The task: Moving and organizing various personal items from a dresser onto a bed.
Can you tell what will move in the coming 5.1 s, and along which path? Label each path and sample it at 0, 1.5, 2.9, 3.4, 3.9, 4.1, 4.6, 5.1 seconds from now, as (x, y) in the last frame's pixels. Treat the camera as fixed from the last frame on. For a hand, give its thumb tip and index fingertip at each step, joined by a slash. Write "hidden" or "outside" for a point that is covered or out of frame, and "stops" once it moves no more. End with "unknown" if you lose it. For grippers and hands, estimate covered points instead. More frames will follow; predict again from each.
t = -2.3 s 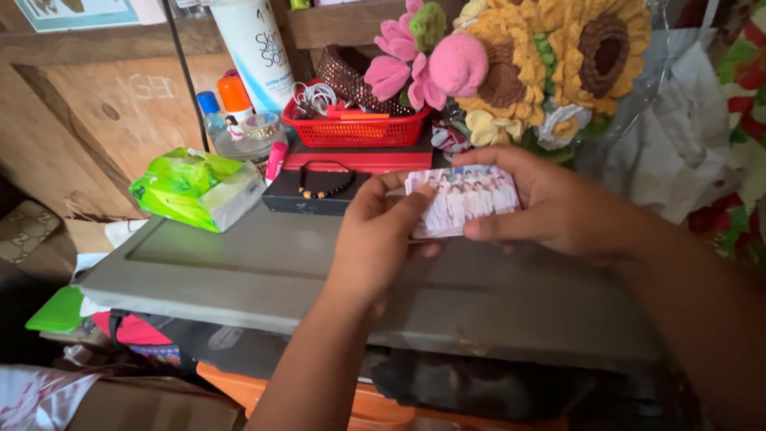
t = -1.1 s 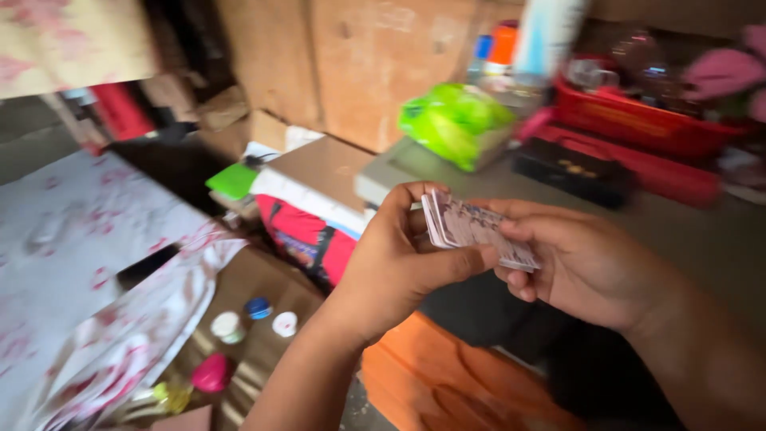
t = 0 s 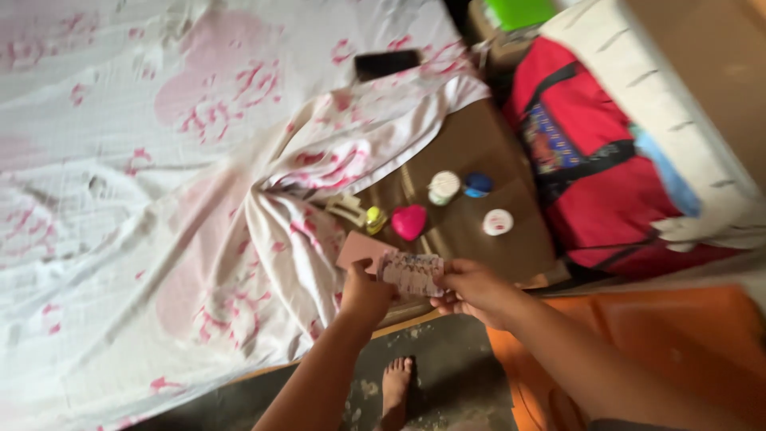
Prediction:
left hand: (394, 291)/(373, 259) (583, 239)/(584, 233) unknown
right hand: (436, 277)/(432, 279) (595, 231)/(569, 235) unknown

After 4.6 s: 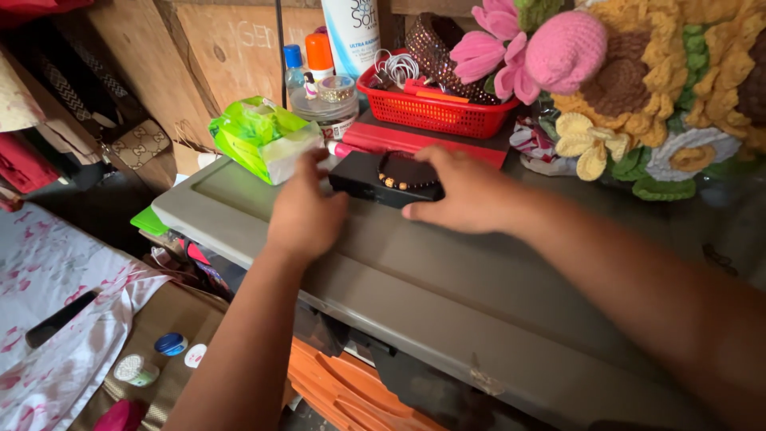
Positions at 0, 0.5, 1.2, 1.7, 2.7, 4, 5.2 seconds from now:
black watch box: (383, 189) (385, 198) (402, 207) (409, 207) (373, 185) (372, 193) (253, 243)
black box lid: (383, 174) (385, 178) (382, 142) (393, 148) (419, 117) (372, 172) (255, 227)
black beaded bracelet: (408, 172) (411, 174) (430, 154) (437, 150) hidden (431, 174) (267, 187)
left hand: (340, 194)/(320, 149) (344, 196)/(323, 153) (375, 221)/(343, 156) (373, 224)/(346, 165) (361, 220)/(331, 162) (356, 208)/(330, 150) (192, 227)/(210, 218)
right hand: (413, 215)/(421, 161) (402, 213)/(407, 155) (409, 172)/(408, 151) (424, 177)/(424, 144) (437, 143)/(425, 126) (396, 212)/(385, 152) (208, 153)/(198, 136)

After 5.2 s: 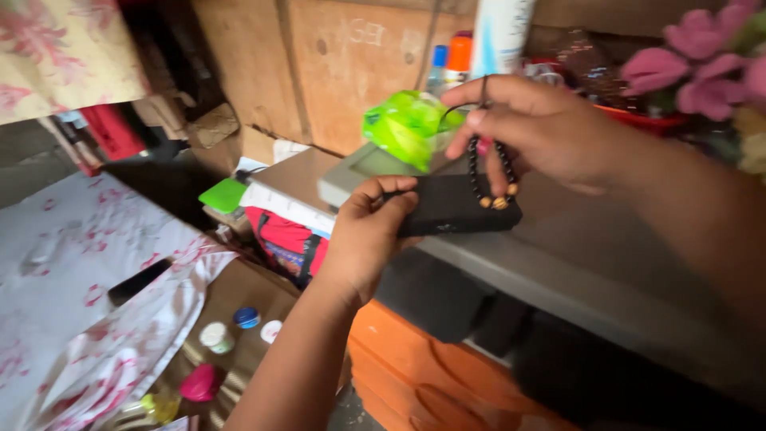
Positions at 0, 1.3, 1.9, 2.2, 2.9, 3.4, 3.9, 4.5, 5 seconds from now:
black watch box: (457, 215) (203, 342) (246, 360) (252, 363) (234, 361) stops
black box lid: (457, 200) (199, 335) (243, 356) (249, 360) (231, 359) stops
black beaded bracelet: (492, 162) (172, 335) (228, 353) (245, 350) (227, 362) stops
left hand: (407, 192)/(415, 187) (142, 333)/(147, 336) (213, 351)/(196, 362) (241, 361)/(219, 383) (223, 363)/(227, 376) (206, 341)/(219, 343) (236, 265)/(258, 264) (339, 195)/(352, 194) (433, 191)/(439, 186)
right hand: (473, 120)/(444, 106) (160, 317)/(195, 310) (227, 344)/(237, 329) (239, 344)/(236, 324) (237, 346)/(234, 329) (229, 350)/(223, 348) (250, 271)/(246, 269) (460, 136)/(460, 129) (496, 174)/(504, 164)

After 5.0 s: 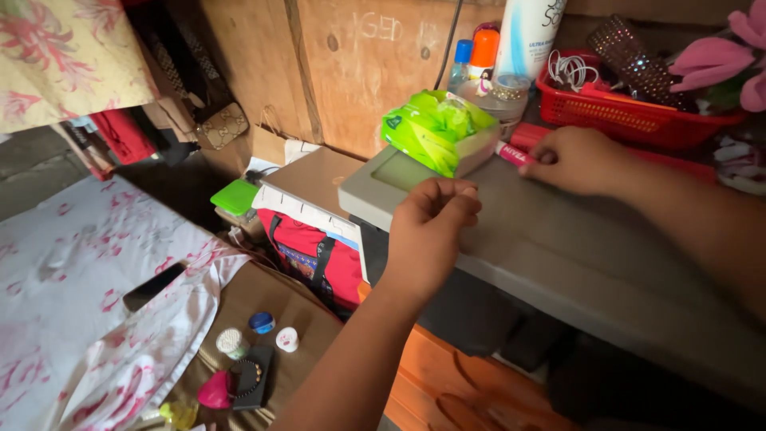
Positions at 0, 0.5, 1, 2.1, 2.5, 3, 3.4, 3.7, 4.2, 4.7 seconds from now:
Nivea lip balm stick: (512, 154) (558, 149) (620, 136) (645, 134) (667, 152) (623, 186) (622, 201) (625, 204) (683, 114) (641, 166)
pink Nivea lip balm cap: (517, 157) (577, 142) (647, 134) (655, 125) (666, 124) (623, 193) (623, 206) (625, 217) (609, 212) (661, 173)
left hand: (467, 197)/(472, 191) (537, 179)/(501, 152) (633, 153)/(600, 129) (625, 148)/(656, 187) (599, 152)/(612, 188) (658, 194)/(610, 191) (652, 208)/(607, 200) (673, 207)/(620, 215) (659, 216)/(604, 221) (760, 178)/(691, 159)
right hand: (526, 173)/(534, 162) (609, 146)/(578, 132) (665, 140)/(623, 120) (673, 121)/(633, 141) (684, 112)/(629, 142) (605, 160)/(621, 179) (605, 171)/(634, 186) (608, 174)/(639, 184) (681, 83)/(682, 121) (629, 133)/(617, 162)

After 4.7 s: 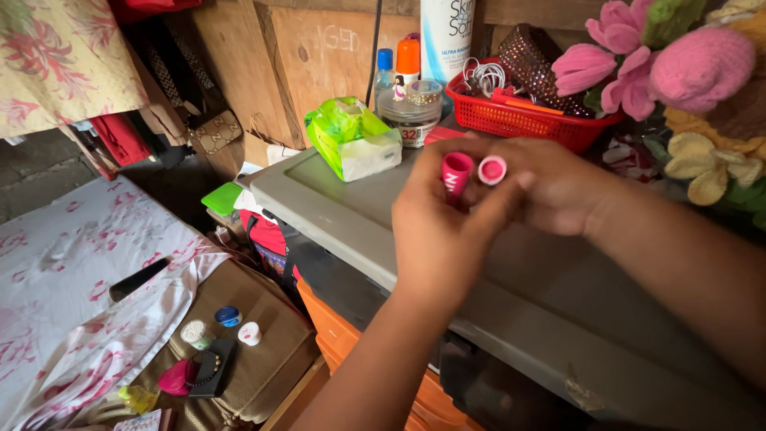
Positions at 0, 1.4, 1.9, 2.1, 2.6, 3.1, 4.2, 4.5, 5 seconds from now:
Nivea lip balm stick: (492, 170) (456, 112) (480, 80) (489, 67) (515, 32) (417, 147) (455, 153) (455, 160) (427, 184)
pink Nivea lip balm cap: (455, 175) (392, 172) (404, 186) (408, 187) (412, 179) (375, 169) (426, 201) (423, 216) (431, 203)
left hand: (525, 180)/(483, 162) (462, 162)/(422, 149) (460, 177)/(432, 163) (461, 182)/(436, 168) (457, 175)/(437, 156) (408, 140)/(412, 147) (448, 217)/(433, 193) (410, 193)/(434, 198) (422, 186)/(441, 158)
right hand: (479, 139)/(472, 166) (491, 120)/(456, 134) unknown

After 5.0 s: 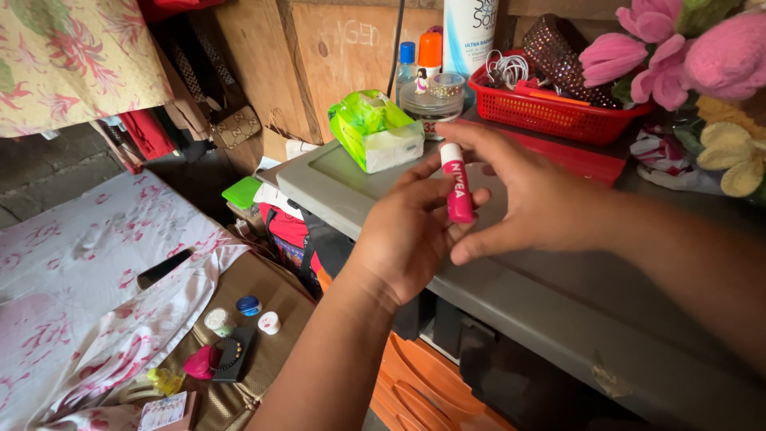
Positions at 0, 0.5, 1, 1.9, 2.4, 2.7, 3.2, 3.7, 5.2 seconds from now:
Nivea lip balm stick: (455, 174) (456, 178) (422, 192) (179, 325) (212, 343) (205, 344) hidden hidden hidden
pink Nivea lip balm cap: (458, 193) (461, 198) (424, 208) (172, 333) (207, 338) (200, 337) hidden hidden hidden
left hand: (450, 175)/(468, 148) (452, 184)/(470, 166) (414, 194)/(438, 183) (163, 319)/(169, 329) (96, 413)/(110, 418) (105, 396)/(119, 401) (144, 347)/(153, 353) (233, 252)/(249, 256) outside
right hand: (459, 259)/(438, 129) (452, 247)/(435, 133) (425, 254)/(410, 147) (175, 339)/(177, 329) (215, 347)/(220, 351) (203, 348)/(207, 352) (216, 344)/(216, 349) (255, 259)/(248, 263) outside

